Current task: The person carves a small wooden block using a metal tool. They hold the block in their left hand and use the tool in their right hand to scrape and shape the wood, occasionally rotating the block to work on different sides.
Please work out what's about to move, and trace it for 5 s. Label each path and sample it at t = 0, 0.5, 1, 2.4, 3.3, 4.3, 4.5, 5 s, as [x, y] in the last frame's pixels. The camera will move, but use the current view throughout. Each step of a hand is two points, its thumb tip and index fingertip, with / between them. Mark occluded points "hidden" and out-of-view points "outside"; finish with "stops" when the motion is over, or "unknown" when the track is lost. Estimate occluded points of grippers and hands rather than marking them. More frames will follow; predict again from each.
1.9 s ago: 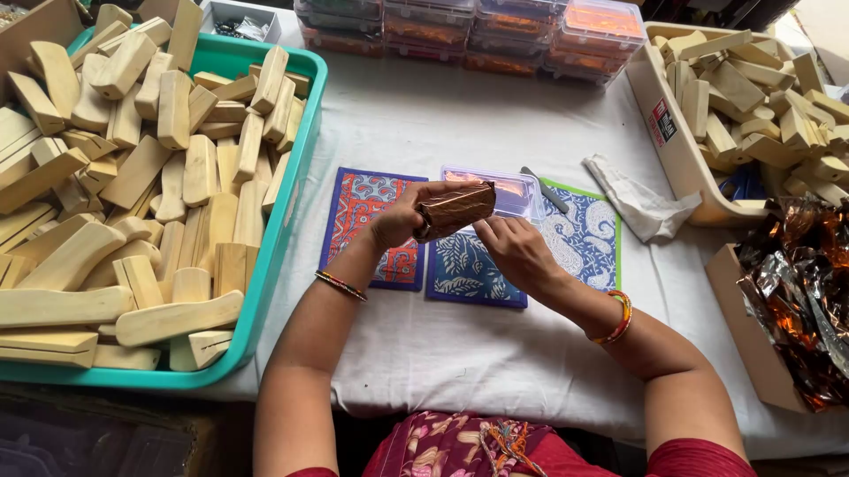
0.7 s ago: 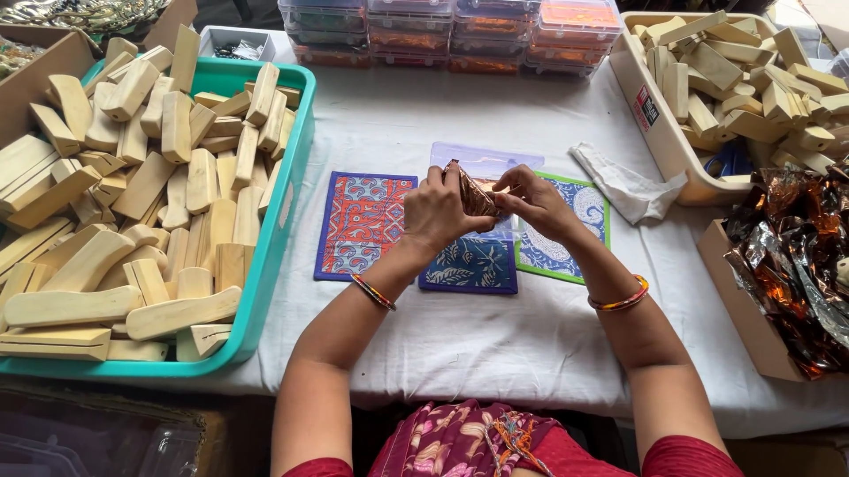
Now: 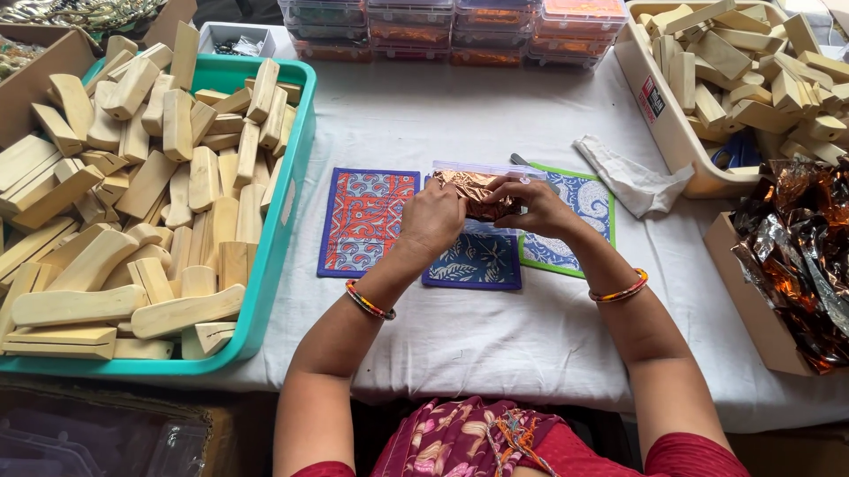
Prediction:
clear plastic lidded box: [486, 193] [486, 193] [479, 189] [458, 187] [443, 182] outside outside outside
left hand: [464, 197]/[447, 197] [446, 212]/[447, 210] [440, 215]/[437, 211] [433, 230]/[424, 229] [451, 232]/[441, 204] [456, 221]/[444, 190] stops
right hand: [494, 227]/[485, 203] [488, 223]/[482, 211] [497, 216]/[493, 211] [505, 252]/[519, 239] [483, 221]/[468, 208] [604, 12]/[601, 15] [604, 6]/[599, 8] outside

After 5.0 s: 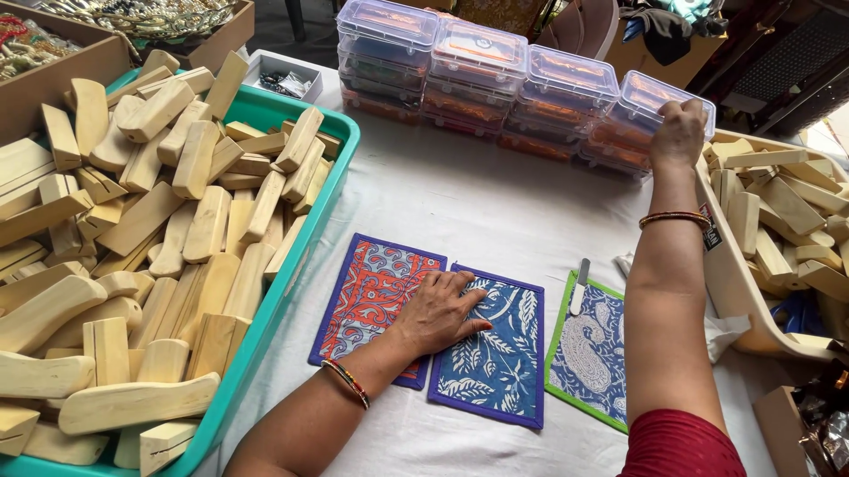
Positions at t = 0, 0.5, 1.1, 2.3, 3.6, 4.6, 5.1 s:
clear plastic lidded box: [665, 107] [671, 104] [672, 98] [797, 297] stops
flat metal file: [580, 286] [580, 286] [580, 286] [618, 267] [497, 306] [489, 309] [487, 320]
left hand: [491, 329]/[482, 291] [494, 330]/[485, 292] [494, 330]/[486, 292] [148, 172]/[124, 109] [487, 269]/[499, 258] [481, 269]/[495, 258] [477, 268]/[491, 255]
right hand: [669, 115]/[660, 112] [678, 123]/[681, 115] [655, 126]/[676, 111] [617, 279]/[630, 256] [507, 319]/[507, 300] [509, 324]/[503, 299] [506, 330]/[506, 301]

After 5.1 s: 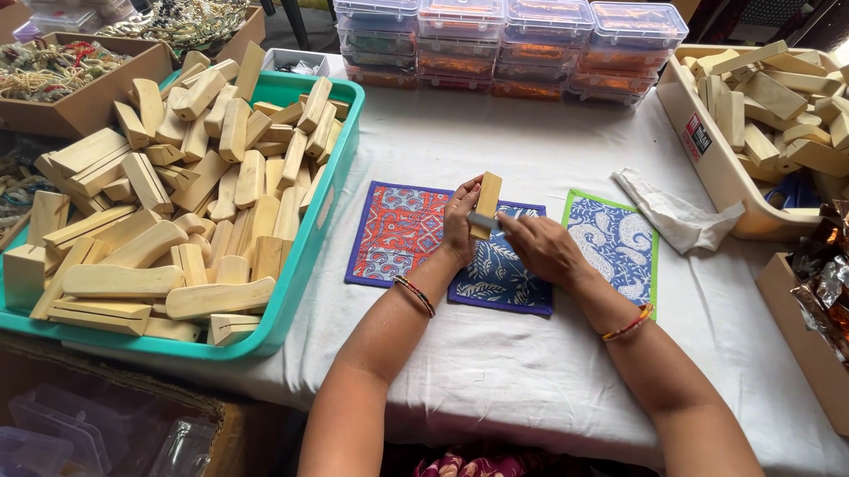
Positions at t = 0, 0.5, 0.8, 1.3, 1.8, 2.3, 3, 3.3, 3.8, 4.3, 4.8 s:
flat metal file: [486, 223] [487, 227] [496, 212] [493, 217] [495, 218] [497, 210] [483, 233] [496, 208] [489, 227] [508, 203] [501, 218]
left hand: [475, 187]/[486, 177] [479, 189]/[490, 177] [480, 189]/[491, 179] [481, 189]/[492, 179] [485, 191]/[495, 181] [480, 192]/[490, 186] [481, 195]/[492, 182] [481, 193]/[491, 182] [481, 191]/[492, 182] [484, 192]/[496, 182] [491, 194]/[502, 185]
right hand: [505, 235]/[502, 207] [504, 235]/[509, 221] [503, 229]/[512, 219] [503, 230]/[513, 223] [505, 227]/[515, 223] [502, 232]/[512, 226] [501, 233]/[511, 226] [501, 231]/[512, 225] [501, 230]/[512, 224] [508, 223]/[518, 219] [508, 222]/[519, 220]

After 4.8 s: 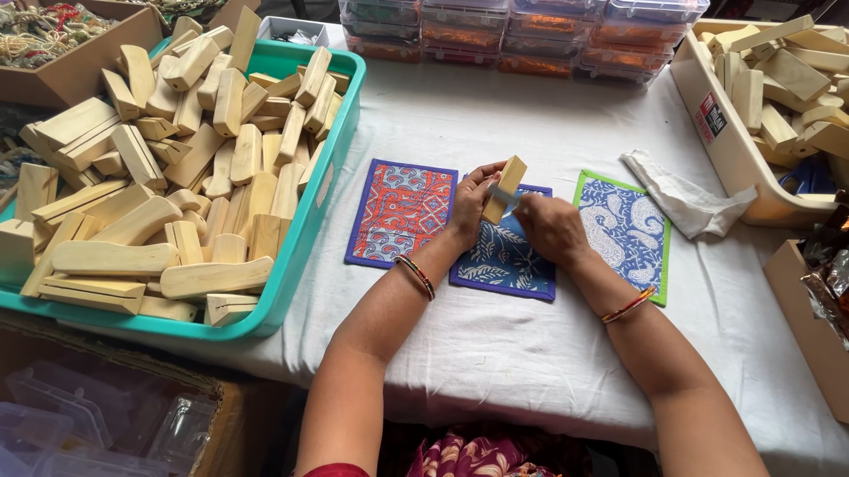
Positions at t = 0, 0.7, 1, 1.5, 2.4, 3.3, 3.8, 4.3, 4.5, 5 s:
flat metal file: [505, 199] [496, 209] [521, 177] [495, 210] [523, 181] [523, 179] [499, 205] [524, 178] [522, 180] [511, 195]

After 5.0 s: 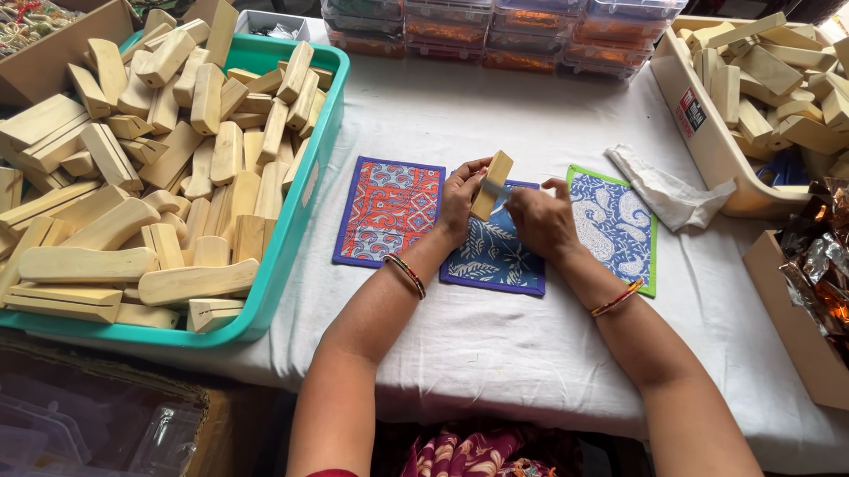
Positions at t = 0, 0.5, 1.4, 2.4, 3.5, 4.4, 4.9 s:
flat metal file: [496, 191] [494, 192] [514, 175] [542, 156] [509, 184] [504, 191] [497, 203]
slotted wooden block: [491, 186] [493, 188] [484, 223] stops
slotted wooden block: hidden hidden hidden [489, 201] [507, 175] [505, 180] [504, 181]
left hand: [482, 171]/[493, 162] [485, 171]/[495, 163] [160, 134]/[130, 131] [506, 233]/[506, 188] [494, 169]/[510, 160] stops
right hand: [505, 200]/[512, 199] [504, 203]/[513, 201] [517, 193]/[526, 199] [543, 174]/[545, 188] [515, 197]/[522, 196] [512, 195]/[520, 193] [511, 202]/[520, 202]

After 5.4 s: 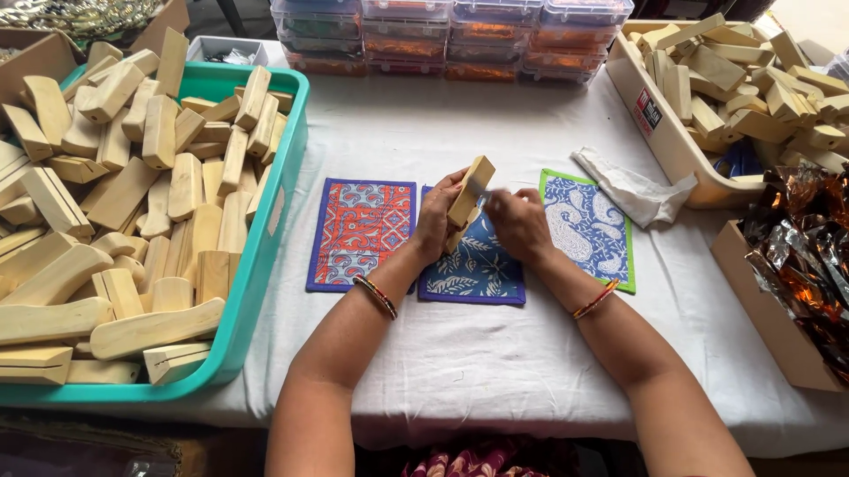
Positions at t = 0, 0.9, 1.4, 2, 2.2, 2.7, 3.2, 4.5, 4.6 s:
flat metal file: [482, 192] [468, 199] [485, 175] [461, 215] [458, 217] [474, 192] [484, 176] [475, 195] [477, 187]

